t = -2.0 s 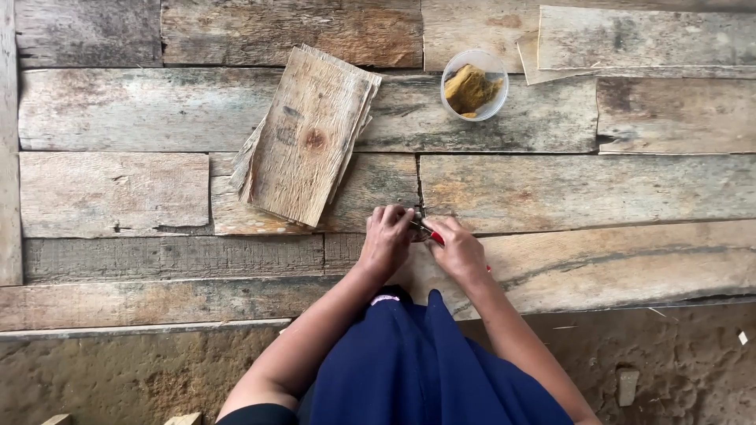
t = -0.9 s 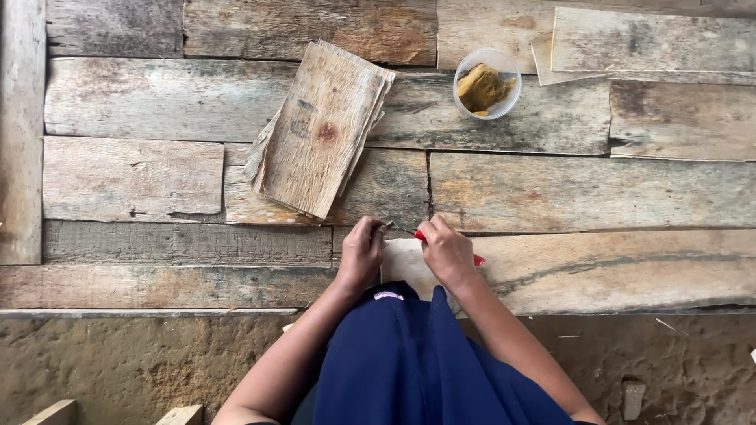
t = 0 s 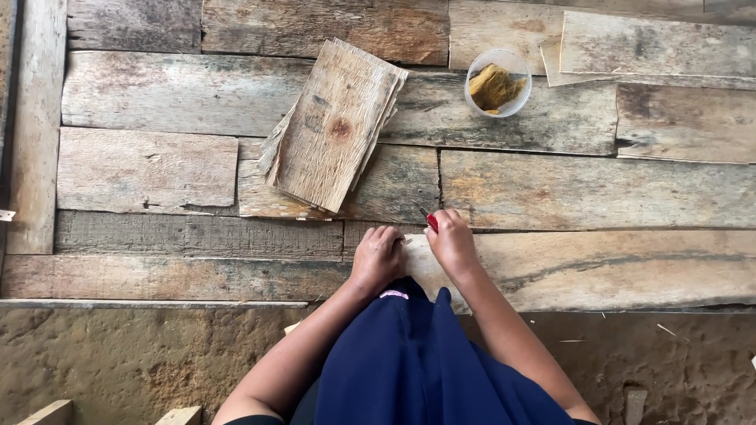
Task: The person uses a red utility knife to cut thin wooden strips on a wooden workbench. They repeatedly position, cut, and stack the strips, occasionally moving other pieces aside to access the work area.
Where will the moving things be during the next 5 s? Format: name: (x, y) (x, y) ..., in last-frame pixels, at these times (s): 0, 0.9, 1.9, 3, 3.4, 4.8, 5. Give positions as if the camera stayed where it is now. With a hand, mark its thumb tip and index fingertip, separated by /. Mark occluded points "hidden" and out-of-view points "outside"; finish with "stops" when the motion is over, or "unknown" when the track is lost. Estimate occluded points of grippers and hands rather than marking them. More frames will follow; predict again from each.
red utility knife: (435, 224) (473, 236) (464, 242) (530, 230) (598, 293) (644, 325) (638, 306)
long wide veneer sheet with a dark streak: (602, 270) (602, 270) (602, 270) (602, 270) (602, 270) (610, 259) (612, 242)
left hand: (400, 245)/(400, 241) (390, 232)/(403, 223) (440, 221)/(450, 199) (448, 232)/(452, 193) (450, 233)/(452, 194) (377, 141)/(398, 120) (330, 124)/(283, 96)
right hand: (428, 232)/(435, 224) (460, 240)/(464, 225) (454, 233)/(456, 233) (516, 229)/(525, 234) (575, 277)/(592, 288) (662, 298)/(665, 302) (654, 280)/(663, 289)

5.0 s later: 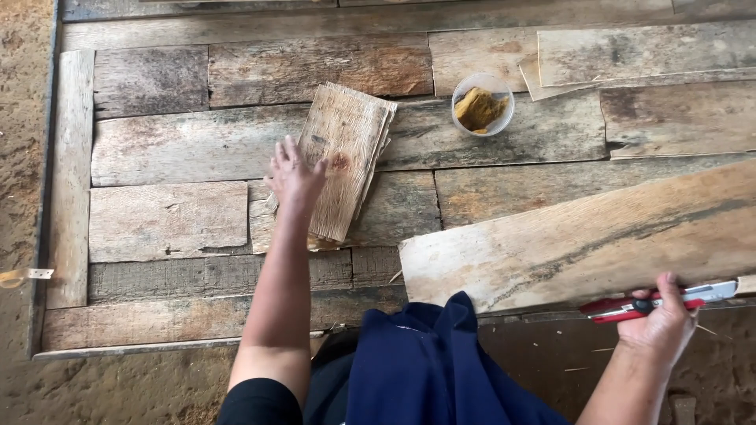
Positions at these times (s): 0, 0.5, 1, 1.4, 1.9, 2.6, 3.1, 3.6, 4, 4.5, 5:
red utility knife: (652, 303) (636, 268) (681, 174) (671, 120) (670, 167) (595, 217) (619, 224) (641, 215) (644, 213) (638, 217) (551, 217)
stack of short veneer sheets with a knot: (338, 162) (341, 165) (352, 111) (499, 102) (634, 118) (649, 67) stops
long wide veneer sheet with a dark streak: (614, 241) (635, 206) (719, 98) (739, 35) outside stops
left hand: (329, 157)/(284, 137) (325, 165)/(309, 154) (339, 114)/(326, 104) (478, 104)/(468, 103) (604, 126)/(592, 94) (482, 247)/(465, 207) (477, 247)/(461, 207) (475, 245)/(461, 206) (474, 246)/(460, 206) (474, 243)/(458, 204) (441, 240)/(431, 209)
right hand: (663, 275)/(674, 284) (655, 240)/(661, 247) (707, 140)/(708, 150) (690, 78)/(687, 84) (655, 138)/(661, 148) (593, 222)/(596, 221) (620, 230)/(620, 229) (646, 227)/(643, 225) (648, 226)/(643, 225) (637, 221)/(634, 225) (552, 227)/(551, 230)

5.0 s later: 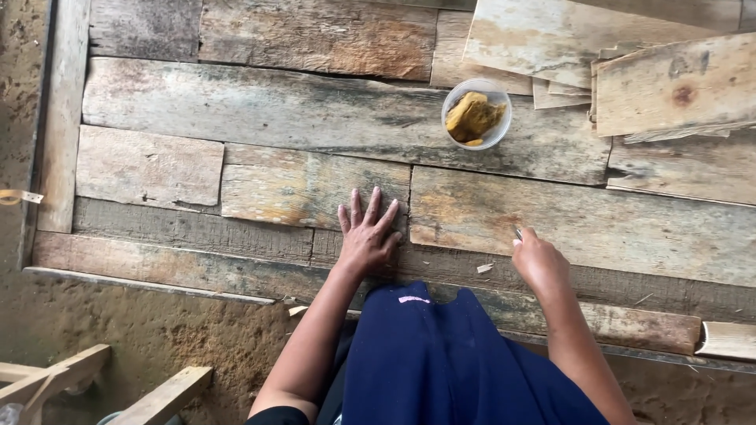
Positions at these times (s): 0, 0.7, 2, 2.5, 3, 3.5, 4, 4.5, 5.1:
red utility knife: (520, 236) (496, 264) (497, 203) hidden hidden hidden hidden hidden hidden
left hand: (400, 237)/(397, 204) (419, 245)/(397, 202) (414, 183)/(411, 157) (479, 14)/outside outside stops
right hand: (515, 247)/(518, 248) (488, 274)/(486, 259) (501, 198)/(507, 183) outside outside outside outside outside outside

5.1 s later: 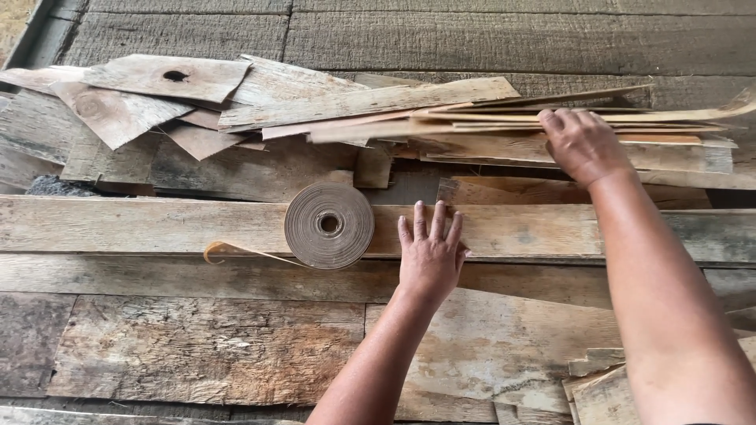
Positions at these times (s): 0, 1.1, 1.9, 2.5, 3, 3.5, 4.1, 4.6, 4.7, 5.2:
bundle of narrow veneer strips: (543, 124) outside outside outside stops
long tan veneer strip with a dark end patch: (585, 119) outside outside outside outside outside outside outside outside outside
left hand: (468, 250)/(460, 212) outside outside outside outside outside outside outside outside outside
right hand: (557, 143)/(546, 117) outside outside outside outside outside outside outside outside outside

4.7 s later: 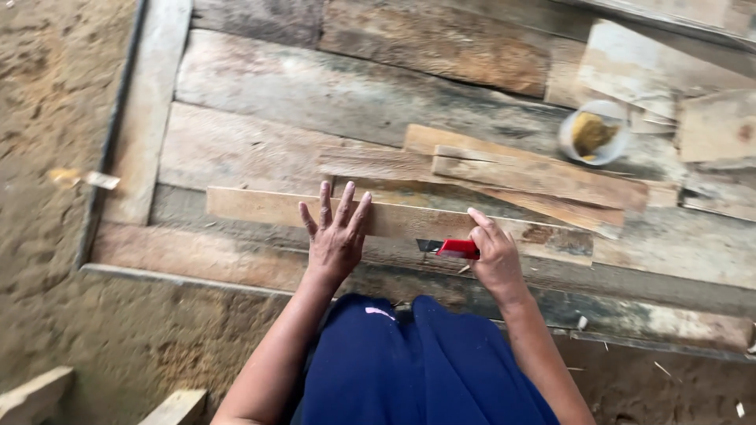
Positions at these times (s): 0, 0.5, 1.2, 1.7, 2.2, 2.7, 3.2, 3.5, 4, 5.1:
red utility knife: (457, 248) (520, 168) (575, 121) (533, 106) (664, 133) (487, 231) (448, 245) (441, 238) (435, 240) (425, 246)
long tan veneer strip with a dark end patch: (399, 222) (451, 223) (464, 226) (483, 181) (491, 181) stops
tan veneer strip with a pale end: (537, 163) (542, 164) (567, 122) (492, 82) (526, 169) (340, 225) (311, 230) (310, 229) (305, 231) (300, 229)
left hand: (361, 234)/(370, 196) (414, 230)/(444, 195) (427, 229)/(451, 192) (495, 201)/(486, 155) (380, 237)/(415, 221) (265, 221)/(259, 180) (294, 227)/(270, 201) (299, 228)/(274, 202) stops
right hand: (465, 246)/(474, 240) (532, 192)/(527, 161) (571, 143)/(578, 125) (505, 131)/(519, 121) (630, 120)/(631, 153) (461, 239)/(466, 234) (425, 252)/(433, 251) (424, 254)/(435, 251) (422, 255)/(437, 250) (419, 262)/(430, 236)

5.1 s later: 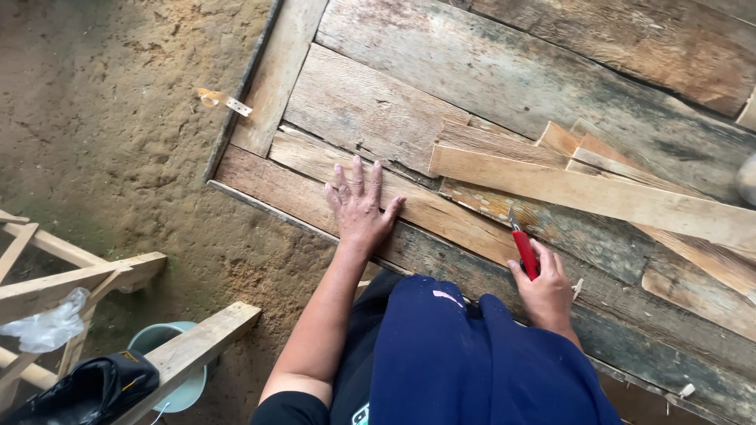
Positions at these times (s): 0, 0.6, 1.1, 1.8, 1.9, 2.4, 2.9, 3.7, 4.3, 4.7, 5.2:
red utility knife: (524, 250) (520, 249) (517, 249) (585, 274) (583, 272) (599, 310) (716, 341) (712, 361) (690, 352) (693, 352) (697, 353)
long tan veneer strip with a dark end patch: (614, 199) (614, 199) (614, 199) (614, 199) (614, 199) (611, 197) (613, 223) (699, 339) (697, 341) (694, 338) (671, 331)
tan veneer strip with a pale end: (399, 198) (397, 197) (388, 193) (384, 194) stops
left hand: (403, 201)/(378, 166) (395, 195)/(361, 159) (474, 236)/(479, 199) (477, 241)/(482, 201) (473, 240)/(481, 201) (541, 215)/(559, 168) (553, 237)/(580, 203) (614, 318)/(632, 288) (600, 310)/(616, 282) stops
right hand: (512, 265)/(534, 242) (508, 264)/(527, 241) (507, 263)/(525, 239) (574, 289)/(584, 286) (574, 292)/(584, 286) (587, 324)/(597, 311) (693, 327)/(730, 342) (702, 369)/(728, 360) (687, 357)/(711, 350) (691, 358)/(717, 351) (705, 358)/(721, 352)

